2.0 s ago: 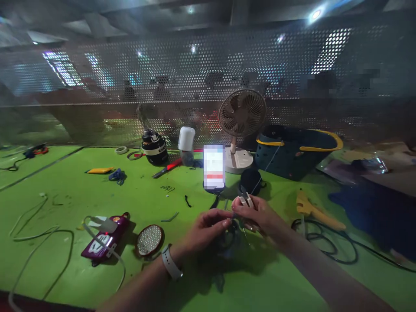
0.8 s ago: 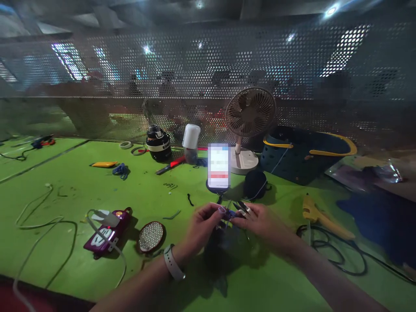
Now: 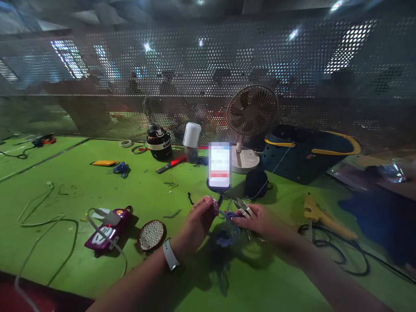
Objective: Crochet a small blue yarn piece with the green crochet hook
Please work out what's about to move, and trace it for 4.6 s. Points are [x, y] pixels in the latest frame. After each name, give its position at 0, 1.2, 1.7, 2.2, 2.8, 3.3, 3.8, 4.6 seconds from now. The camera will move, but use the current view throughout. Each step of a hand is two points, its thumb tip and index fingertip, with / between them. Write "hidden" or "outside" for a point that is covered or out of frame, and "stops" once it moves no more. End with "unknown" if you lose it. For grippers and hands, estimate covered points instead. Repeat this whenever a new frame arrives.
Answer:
blue crocheted yarn piece: [229, 222] [228, 225] [223, 227] [222, 231] [229, 232] [230, 236] [226, 223] [202, 219]
white thread snips: [244, 210] [240, 212] [238, 219] [238, 222] [236, 223] [238, 220] [240, 217] [234, 221]
left hand: [214, 201]/[212, 206] [221, 202]/[220, 205] [224, 203]/[219, 222] [222, 214]/[224, 229] [232, 233]/[235, 234] [237, 243]/[234, 252] [236, 226]/[234, 230] [197, 207]/[200, 209]
right hand: [231, 221]/[233, 219] [231, 224]/[232, 222] [230, 218]/[242, 229] [227, 221]/[241, 231] [229, 218]/[239, 235] [226, 223]/[243, 236] [229, 224]/[236, 226] [231, 221]/[224, 228]

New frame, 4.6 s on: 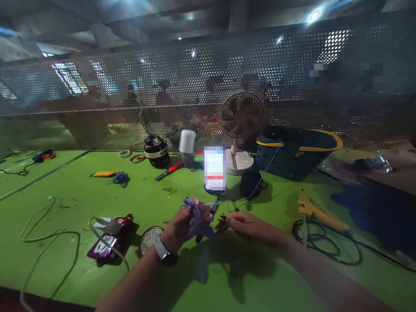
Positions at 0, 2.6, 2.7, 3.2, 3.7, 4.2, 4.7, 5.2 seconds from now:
blue crocheted yarn piece: [198, 220] [214, 206] [217, 208] [230, 212] [231, 223] [225, 213] [221, 216] [229, 216]
white thread snips: [229, 220] hidden [245, 197] [244, 200] [241, 206] [244, 208] [257, 217] hidden
left hand: [192, 209]/[196, 211] [214, 200]/[217, 208] [218, 202]/[219, 212] [231, 220]/[226, 221] [236, 226]/[232, 232] [231, 218]/[227, 222] [226, 211]/[222, 214] [223, 211]/[222, 208]

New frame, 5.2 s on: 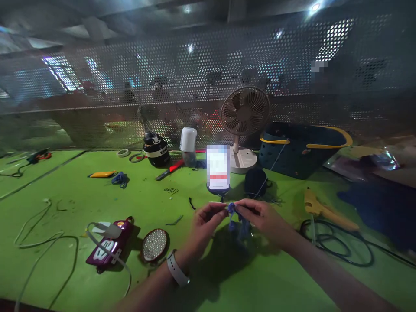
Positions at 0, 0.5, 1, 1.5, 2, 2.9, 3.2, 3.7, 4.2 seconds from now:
blue crocheted yarn piece: [235, 218] [235, 223] [234, 220] [228, 210] [229, 216] [274, 181] [239, 196] [246, 204] [245, 209]
left hand: [229, 214]/[228, 210] [234, 221]/[227, 212] [233, 217]/[228, 212] [229, 215]/[231, 207] [231, 212]/[229, 209] [230, 231]/[228, 228] [243, 245]/[231, 194] [237, 228]/[236, 226] [239, 232]/[230, 194]
right hand: [233, 207]/[227, 209] [233, 213]/[229, 214] [236, 213]/[233, 213] [235, 216]/[229, 211] [231, 214]/[230, 215] [280, 173]/[281, 173] [256, 194]/[255, 193] [261, 191]/[260, 195] [258, 204]/[259, 204]

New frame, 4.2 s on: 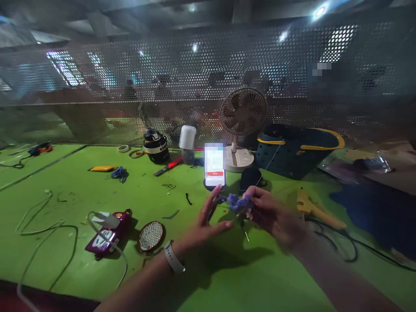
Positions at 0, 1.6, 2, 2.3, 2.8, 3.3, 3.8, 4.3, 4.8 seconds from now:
blue crocheted yarn piece: [237, 204] [261, 208] [254, 200] [233, 196] [225, 220] [234, 212] [228, 215] [235, 210] [233, 214]
left hand: [231, 225]/[225, 190] [238, 241]/[235, 203] [239, 238]/[246, 223] [237, 232]/[242, 228] [221, 225]/[225, 240] [230, 222]/[227, 202] [230, 220]/[230, 224] [224, 216]/[226, 233] [228, 230]/[232, 215]
right hand: [250, 198]/[250, 199] [273, 195]/[272, 192] [265, 188]/[267, 185] [255, 189]/[255, 190] [243, 208]/[240, 191] [232, 199]/[234, 207] [226, 211]/[233, 217] [236, 199]/[243, 209] [231, 204]/[239, 215]

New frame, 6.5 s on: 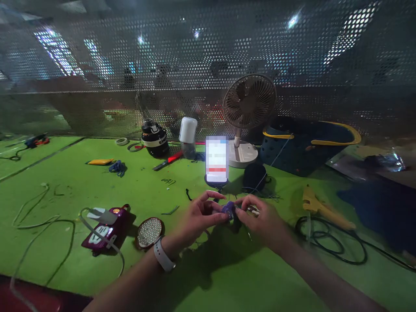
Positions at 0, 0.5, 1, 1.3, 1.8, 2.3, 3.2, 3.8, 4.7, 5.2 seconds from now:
blue crocheted yarn piece: [230, 211] [228, 215] [232, 213] [231, 211] [230, 212] [228, 212] [232, 217] [231, 217] [233, 222] [230, 214]
left hand: [230, 217]/[224, 201] [230, 223]/[226, 209] [227, 217]/[225, 200] [232, 219]/[228, 214] [232, 217]/[226, 215] [233, 217]/[226, 213] [231, 225]/[227, 220] [234, 221]/[223, 217] [233, 225]/[231, 220] [228, 217]/[223, 210]
right hand: [236, 208]/[242, 212] [230, 216]/[225, 214] [231, 209]/[232, 209] [230, 211]/[232, 212] [229, 211]/[229, 213] [233, 214]/[228, 214] [236, 216]/[235, 218] [232, 222]/[231, 218] [232, 221]/[231, 221] [230, 216]/[231, 205]

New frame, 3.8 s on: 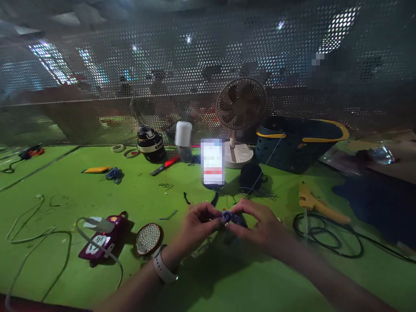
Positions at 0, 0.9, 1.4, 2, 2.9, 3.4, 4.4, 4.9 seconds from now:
left hand: [230, 222]/[220, 219] [230, 226]/[227, 221] [225, 218]/[220, 211] [227, 220]/[220, 213] [228, 221]/[225, 213] [227, 219]/[222, 205] [222, 213]/[219, 200] [224, 216]/[222, 202]
right hand: [229, 223]/[228, 219] [228, 222]/[228, 222] [227, 217]/[228, 206] [235, 210]/[232, 190] [233, 214]/[230, 193] [233, 215]/[231, 185] [231, 214]/[231, 192] [230, 216]/[227, 195]

